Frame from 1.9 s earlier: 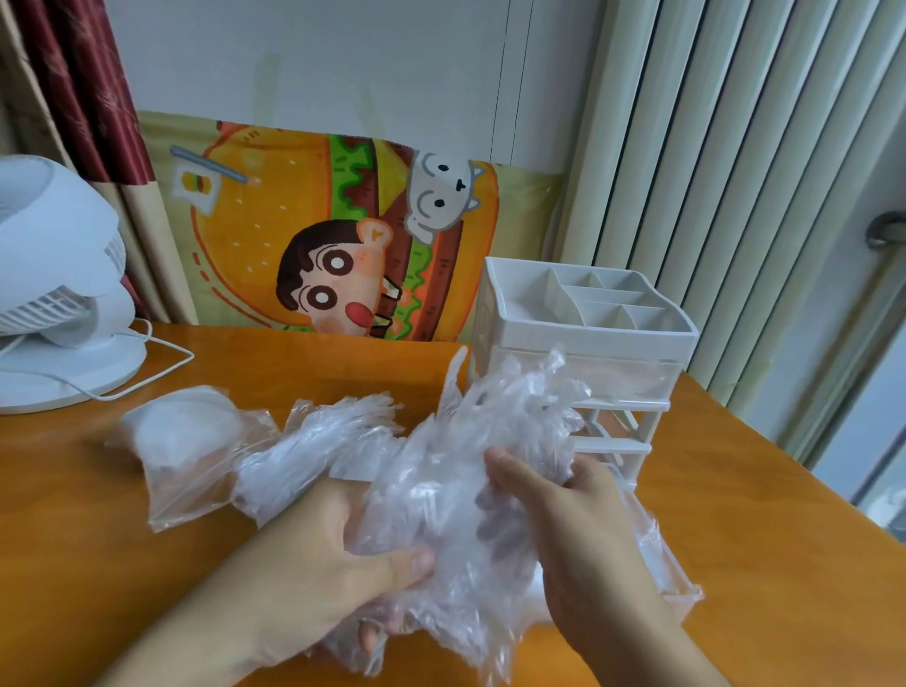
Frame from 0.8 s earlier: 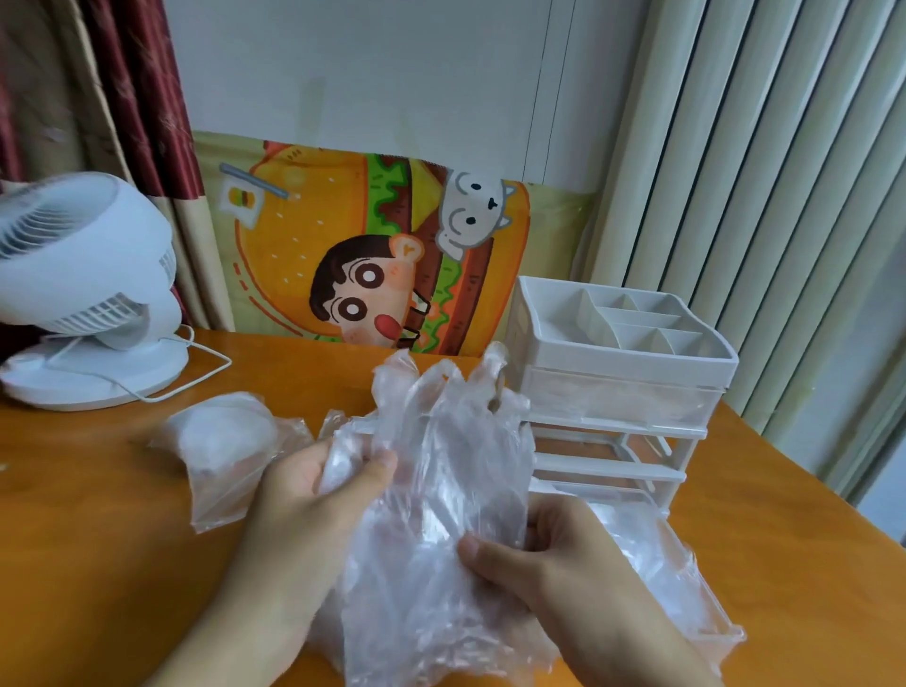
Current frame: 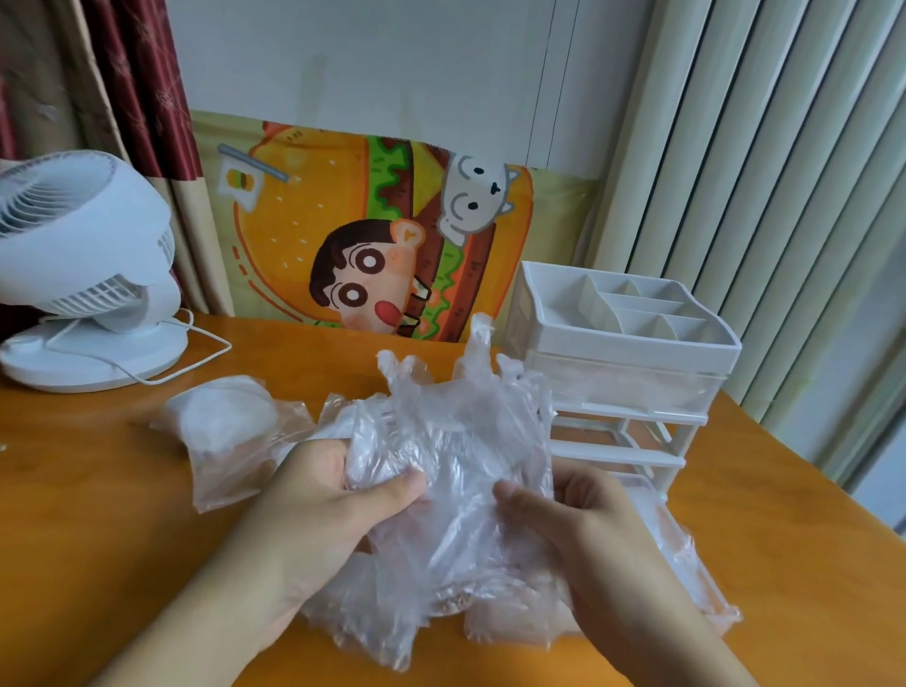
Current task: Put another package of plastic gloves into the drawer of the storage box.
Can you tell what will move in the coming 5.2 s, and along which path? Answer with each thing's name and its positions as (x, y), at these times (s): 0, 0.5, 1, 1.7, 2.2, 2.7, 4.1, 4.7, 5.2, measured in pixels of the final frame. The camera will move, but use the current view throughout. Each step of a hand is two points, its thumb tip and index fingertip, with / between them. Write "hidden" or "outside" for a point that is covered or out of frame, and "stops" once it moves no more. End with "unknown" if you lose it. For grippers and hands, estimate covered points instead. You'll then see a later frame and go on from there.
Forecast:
bunch of clear plastic gloves: (450, 482) (475, 464) (467, 471) (442, 487) (452, 479) (450, 477) (463, 466) (433, 455) (428, 481)
left hand: (426, 473)/(425, 469) (409, 514)/(440, 484) (445, 475)/(435, 432) (349, 373)/(369, 390) (347, 406)/(380, 422) (348, 452)/(371, 419) (460, 482)/(403, 503) (425, 464)/(417, 470) (395, 470)/(381, 487)
right hand: (497, 489)/(487, 502) (519, 473)/(506, 479) (517, 472)/(505, 485) (503, 482)/(493, 494) (506, 480)/(503, 501) (508, 480)/(509, 502) (531, 464)/(512, 497) (492, 501)/(488, 502) (500, 510)/(508, 522)

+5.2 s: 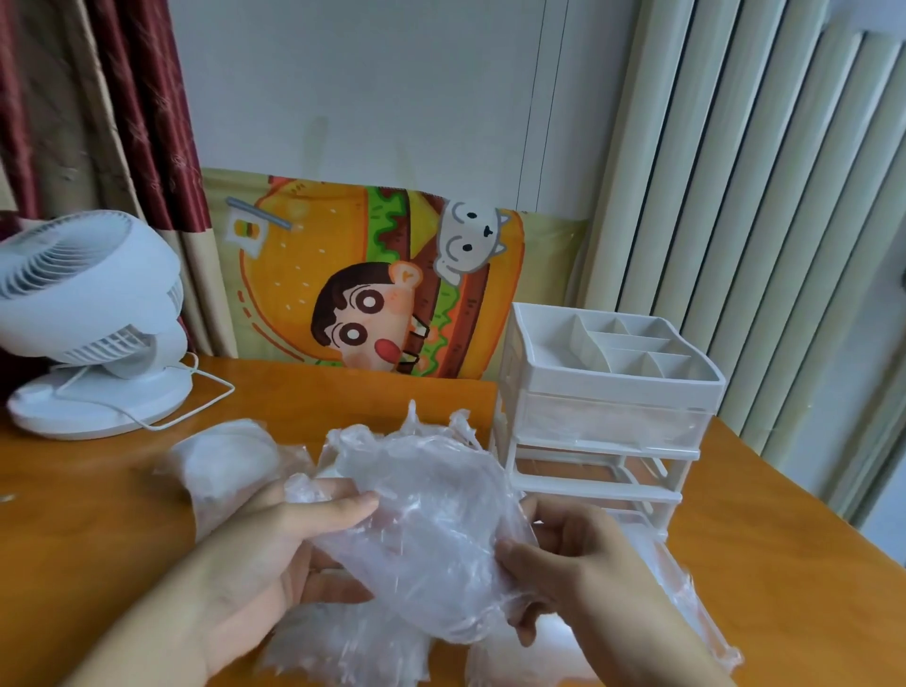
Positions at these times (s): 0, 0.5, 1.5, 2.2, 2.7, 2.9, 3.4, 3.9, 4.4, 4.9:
bunch of clear plastic gloves: (425, 524) (416, 537) (398, 558) (556, 511) (639, 586) (645, 588) (642, 592) (619, 583) (600, 585) (632, 643)
left hand: (392, 515)/(379, 532) (394, 503)/(385, 515) (385, 501)/(394, 512) (445, 469)/(446, 477) (578, 573)/(577, 551) (616, 606)/(568, 513) (630, 632)/(570, 509) (583, 598)/(563, 509) (539, 620)/(533, 509) (590, 571)/(598, 539)
right hand: (494, 552)/(503, 565) (498, 554)/(514, 563) (489, 582)/(508, 585) (596, 498)/(598, 509) (677, 579)/(676, 594) (669, 567)/(688, 572) (661, 562)/(671, 563) (626, 615)/(598, 540) (626, 631)/(599, 553) (634, 633)/(581, 547)

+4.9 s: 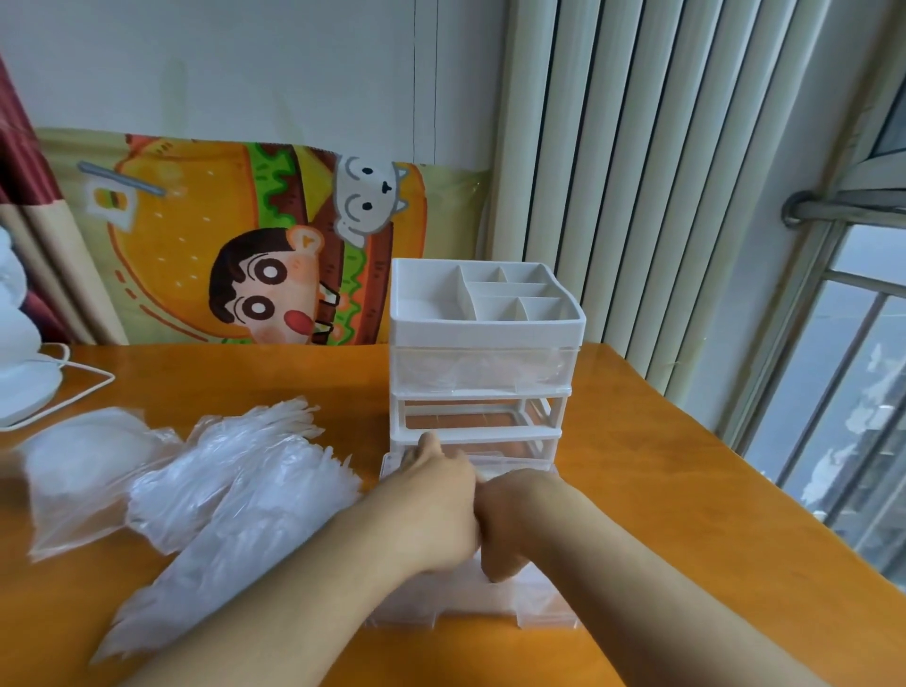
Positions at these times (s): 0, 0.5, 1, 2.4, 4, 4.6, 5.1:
bunch of clear plastic gloves: (474, 569) (475, 545) (323, 532) stops
bunch of clear plastic gloves: (248, 538) (248, 538) (248, 538) (156, 527) (245, 518) (209, 469) (214, 471)
left hand: (453, 511)/(468, 480) (444, 535)/(418, 469) (302, 480)/(300, 474) (165, 436)/(171, 473) (226, 504)/(234, 470) unknown
right hand: (499, 560)/(463, 490) (507, 579)/(451, 470) (492, 464)/(453, 459) (265, 594)/(231, 586) (319, 483)/(293, 495) (272, 535)/(191, 517) (289, 471)/(322, 448)

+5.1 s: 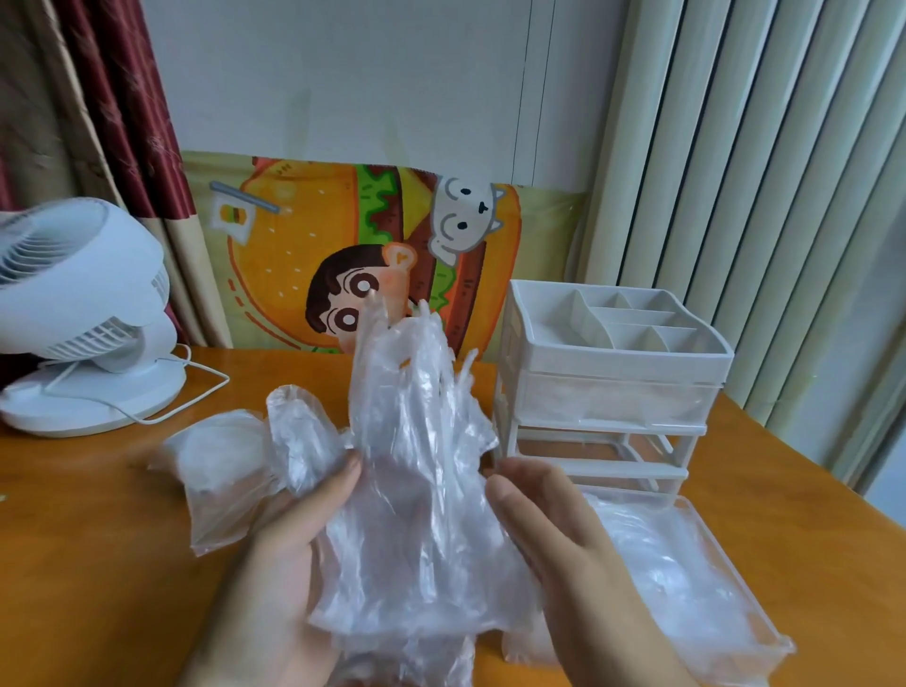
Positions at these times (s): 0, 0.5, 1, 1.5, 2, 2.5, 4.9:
bunch of clear plastic gloves: (418, 496) (458, 522) (457, 505) (466, 501) (481, 522) (445, 484) hidden
right hand: (477, 500)/(480, 475) (503, 499)/(486, 494) (519, 508)/(509, 454) (569, 463)/(542, 491) (584, 467)/(573, 482) (533, 455)/(517, 470) unknown

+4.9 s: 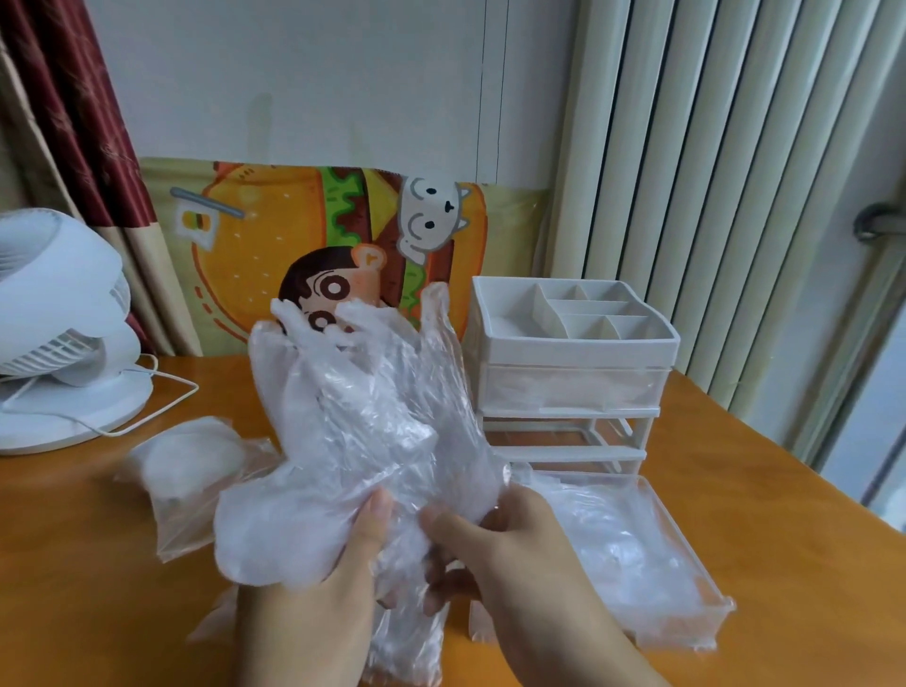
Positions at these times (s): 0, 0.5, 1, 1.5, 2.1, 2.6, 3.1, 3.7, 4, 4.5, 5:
bunch of clear plastic gloves: hidden hidden (623, 545) (611, 539) (589, 540) (575, 545) (582, 553) (586, 528) (578, 530) (568, 535) (568, 535)

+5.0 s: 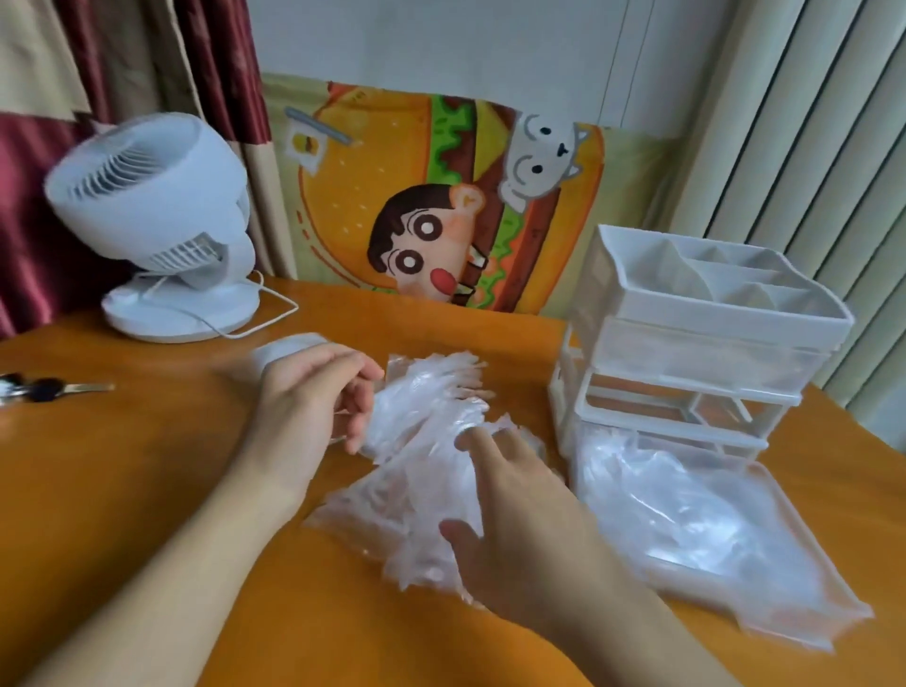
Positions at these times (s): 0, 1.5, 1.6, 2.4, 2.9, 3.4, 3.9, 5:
bunch of clear plastic gloves: (418, 503) (475, 415) (473, 414) (471, 419) (466, 438) (470, 418) (482, 410) (460, 424)
left hand: (355, 368)/(376, 392) (455, 406)/(460, 420) (436, 395)/(439, 433) (445, 410)/(445, 444) (438, 405)/(447, 404) (408, 380)/(421, 377) (448, 416)/(450, 380) (348, 351)/(394, 377)
right hand: (442, 507)/(444, 441) (506, 433)/(505, 447) (528, 431)/(523, 448) (520, 468)/(524, 477) (517, 463)/(508, 465) (518, 462)/(507, 459) (528, 456)/(514, 452) (515, 463)/(501, 463)

